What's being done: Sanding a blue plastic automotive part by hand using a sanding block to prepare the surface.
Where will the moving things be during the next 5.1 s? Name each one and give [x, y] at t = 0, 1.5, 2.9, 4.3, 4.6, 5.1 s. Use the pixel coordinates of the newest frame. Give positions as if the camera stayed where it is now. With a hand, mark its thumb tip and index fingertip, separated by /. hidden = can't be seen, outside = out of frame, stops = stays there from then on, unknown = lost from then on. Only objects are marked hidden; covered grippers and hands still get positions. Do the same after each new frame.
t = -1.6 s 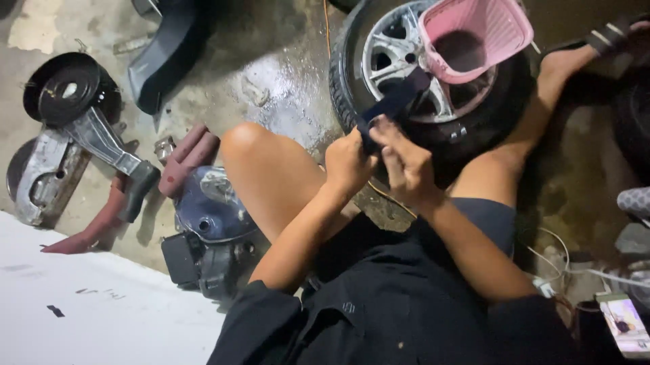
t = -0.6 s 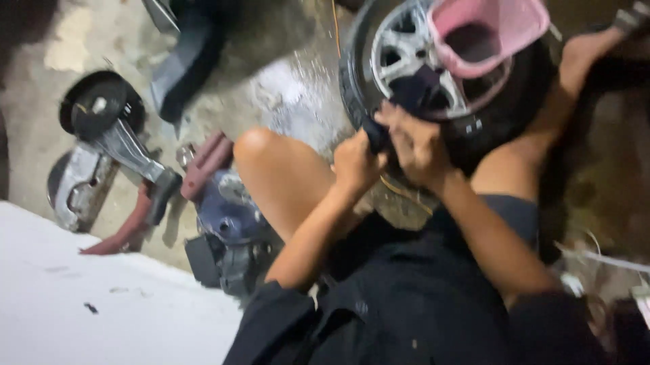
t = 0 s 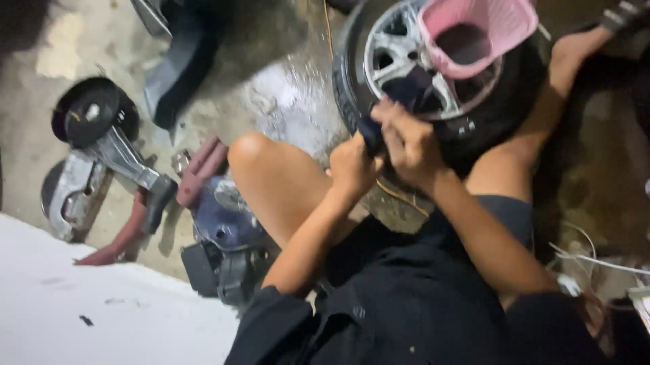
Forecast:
dark blue plastic automotive part: [396, 103] [455, 114] [408, 128] [415, 150] [414, 148] [420, 147]
reddish folded sanding pad: [384, 112] [445, 118] [419, 120] [368, 156] [386, 139] [381, 147]
left hand: [381, 155]/[369, 145] [387, 151]/[378, 149] [390, 148]/[371, 161] [374, 203]/[361, 166] [377, 195]/[367, 166] [378, 203]/[366, 173]
right hand: [384, 122]/[370, 116] [419, 136]/[428, 114] [408, 131]/[403, 112] [362, 209]/[355, 153] [371, 187]/[373, 132] [358, 206]/[367, 135]

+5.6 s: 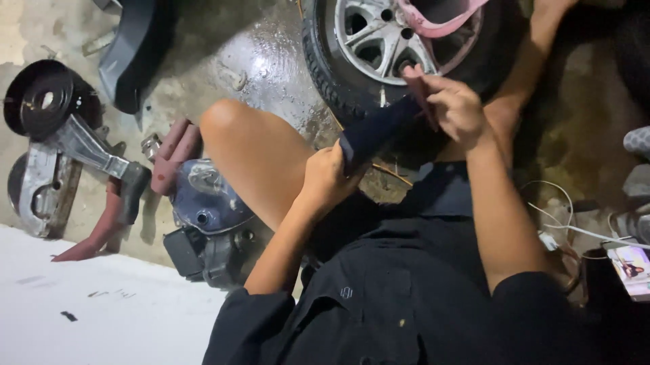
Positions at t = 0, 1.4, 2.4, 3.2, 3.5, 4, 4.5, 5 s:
reddish folded sanding pad: [422, 97] [349, 109] [413, 92] [398, 93] [343, 124] [370, 101] [344, 122] [339, 122]
left hand: [366, 171]/[347, 153] [362, 171]/[344, 149] [366, 168]/[348, 144] [362, 171]/[348, 141] [356, 173]/[346, 135] [365, 165]/[351, 139] [366, 175]/[347, 148] [360, 177]/[343, 142]
right hand: [434, 100]/[413, 75] [352, 126]/[335, 95] [410, 89]/[398, 77] [448, 82]/[395, 74] [347, 138]/[334, 105] [377, 111]/[363, 96] [349, 135]/[335, 101] [342, 142]/[330, 105]

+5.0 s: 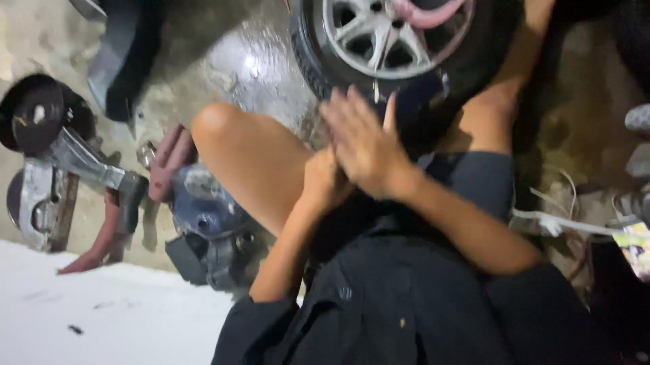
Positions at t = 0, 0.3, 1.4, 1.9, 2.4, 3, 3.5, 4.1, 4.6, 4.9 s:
reddish folded sanding pad: [333, 124] [357, 98] [372, 93] [369, 95] [348, 103] [338, 123] [339, 113] [348, 92] [371, 84] [368, 84]
left hand: [359, 176]/[339, 142] [361, 167]/[342, 139] [367, 159]/[341, 142] [361, 166]/[342, 134] [366, 170]/[341, 144] [362, 177]/[350, 149] [360, 163]/[346, 131] [359, 163]/[344, 128] [362, 160]/[347, 125] [360, 157]/[342, 124]
right hand: [337, 143]/[322, 107] [349, 122]/[343, 88] [371, 107]/[370, 78] [370, 108]/[369, 75] [353, 117]/[345, 86] [341, 139]/[329, 104] [345, 140]/[334, 103] [350, 124]/[347, 93] [370, 103]/[371, 73] [369, 98]/[368, 70]

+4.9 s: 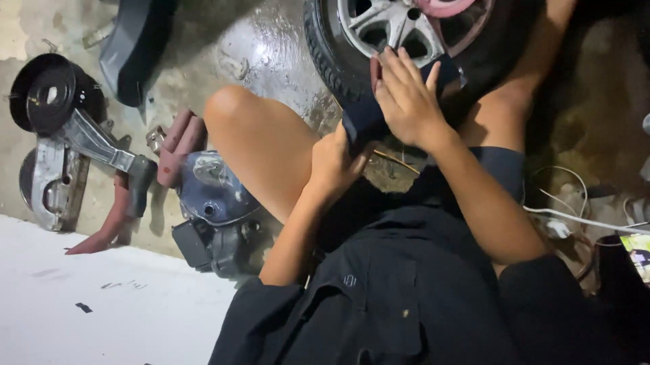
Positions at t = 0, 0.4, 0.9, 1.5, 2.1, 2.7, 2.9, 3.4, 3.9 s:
dark blue plastic automotive part: [399, 98] [390, 97] [389, 96] [390, 94] [395, 86] [388, 82] [391, 80] [393, 84] [398, 88]
reddish folded sanding pad: [379, 74] [390, 68] [398, 62] [398, 58] [338, 84] [331, 82] [331, 84] [334, 95] [339, 101]
left hand: [368, 149]/[352, 115] [366, 140]/[346, 109] [367, 140]/[349, 116] [368, 134]/[345, 111] [354, 137]/[339, 102] [355, 135]/[334, 100] [357, 137]/[336, 99] [357, 141]/[339, 109] [363, 147]/[344, 118]
right hand: [379, 88]/[380, 60] [390, 81]/[391, 52] [397, 76]/[399, 46] [385, 75]/[395, 45] [339, 101]/[333, 64] [340, 105]/[333, 89] [334, 105]/[325, 65] [337, 109]/[330, 73] [340, 120]/[334, 81]

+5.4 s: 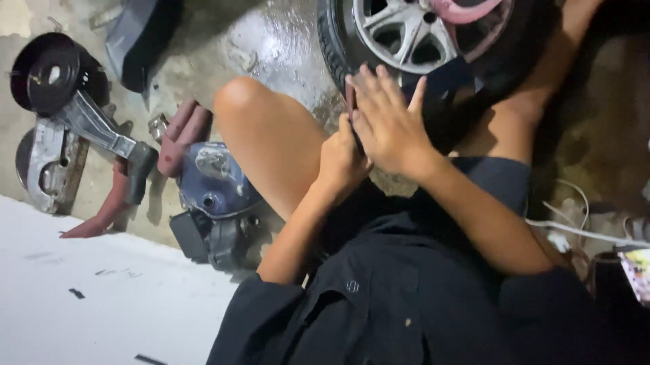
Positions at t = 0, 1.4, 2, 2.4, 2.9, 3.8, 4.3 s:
reddish folded sanding pad: [354, 96] [371, 97] [379, 97] [369, 91] [392, 80] [372, 99] [373, 95]
right hand: [354, 115]/[352, 79] [366, 117]/[364, 81] [370, 123]/[371, 84] [363, 116]/[360, 79] [386, 98]/[387, 77] [367, 126]/[361, 87] [367, 122]/[363, 86]

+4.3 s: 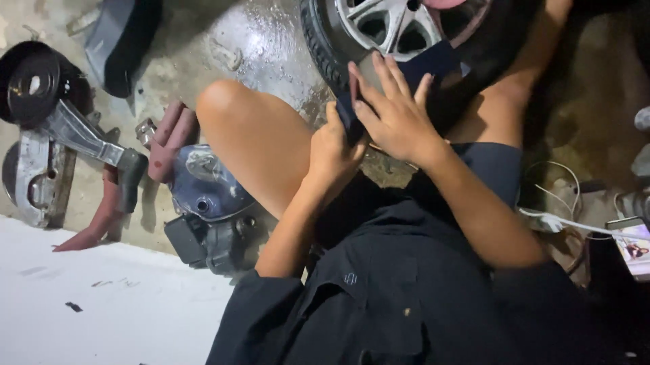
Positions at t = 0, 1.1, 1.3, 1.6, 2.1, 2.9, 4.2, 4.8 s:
dark blue plastic automotive part: [400, 86] [405, 89] [400, 92] [399, 85] [402, 86] [417, 94] stops
reddish folded sanding pad: [364, 77] [366, 68] [379, 61] [393, 61] [402, 60] [404, 78] [397, 112] [424, 103]
left hand: [363, 138]/[331, 103] [371, 140]/[342, 103] [372, 137]/[342, 108] [373, 128]/[347, 102] [374, 128]/[348, 101] [374, 142]/[359, 105] [381, 134]/[361, 103] [390, 134]/[365, 108]
right hand: [358, 106]/[352, 68] [360, 92]/[353, 59] [376, 83]/[374, 61] [387, 84]/[385, 52] [386, 95]/[388, 86] [375, 131]/[378, 87] [388, 134]/[371, 87] [417, 123]/[392, 83]

